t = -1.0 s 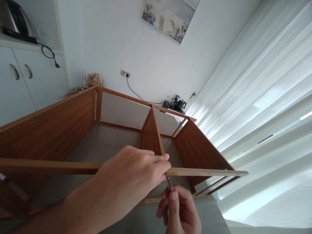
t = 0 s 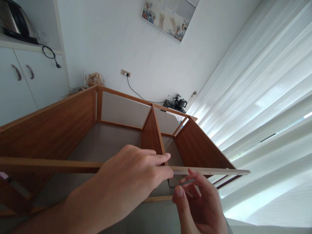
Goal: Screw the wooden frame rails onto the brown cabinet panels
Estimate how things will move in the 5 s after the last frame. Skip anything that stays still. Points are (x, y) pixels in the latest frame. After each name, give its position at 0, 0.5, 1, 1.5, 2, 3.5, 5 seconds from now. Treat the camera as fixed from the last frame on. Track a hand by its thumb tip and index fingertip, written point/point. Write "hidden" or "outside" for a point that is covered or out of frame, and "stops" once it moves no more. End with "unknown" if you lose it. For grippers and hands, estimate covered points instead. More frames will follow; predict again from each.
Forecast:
left hand: (164, 181)/(171, 179) (168, 180)/(164, 185) (171, 184)/(162, 191) (165, 182)/(166, 185) (163, 184)/(163, 190) (158, 170)/(171, 162) (161, 175)/(163, 181)
right hand: (180, 185)/(189, 172) (182, 184)/(188, 172) (180, 183)/(179, 178) (181, 184)/(179, 178) (179, 189)/(178, 187) (179, 182)/(181, 164) (175, 186)/(172, 178)

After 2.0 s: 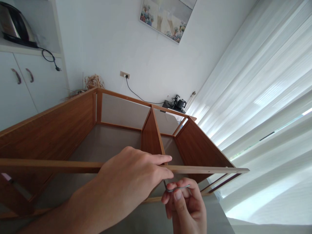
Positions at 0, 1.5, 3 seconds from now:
small metal hex key: (172, 190) (174, 182) (174, 182)
left hand: (163, 183)/(164, 189) (158, 170)/(171, 162) (161, 175)/(163, 181)
right hand: (179, 188)/(178, 186) (179, 181)/(180, 163) (175, 185)/(172, 177)

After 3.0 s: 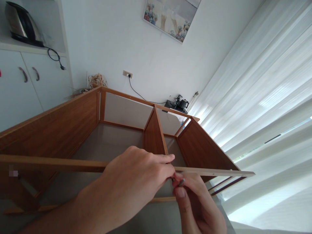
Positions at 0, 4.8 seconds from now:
left hand: (165, 176)/(167, 182) (166, 171)/(172, 162)

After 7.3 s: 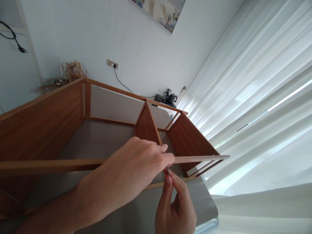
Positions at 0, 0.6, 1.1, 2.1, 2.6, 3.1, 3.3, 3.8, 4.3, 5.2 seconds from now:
right hand: (168, 178)/(167, 175) (167, 178)/(165, 175) (171, 176)/(170, 172) (167, 178)/(166, 178) (166, 177)/(162, 179) (168, 177)/(165, 180) (167, 176)/(163, 180) (169, 180)/(165, 176) (176, 185)/(170, 175) (168, 179)/(165, 180)

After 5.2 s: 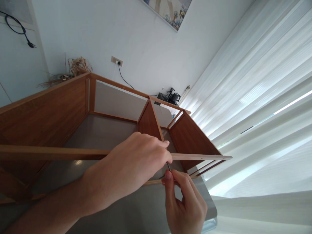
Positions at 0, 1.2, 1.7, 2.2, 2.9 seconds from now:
left hand: (163, 162)/(157, 170) (157, 156)/(159, 163) (158, 155)/(162, 166) (158, 159)/(162, 171) (157, 159)/(160, 171)
right hand: (168, 176)/(165, 176) (170, 176)/(168, 172) (179, 182)/(172, 168) (173, 175)/(170, 167) (170, 178)/(168, 177)

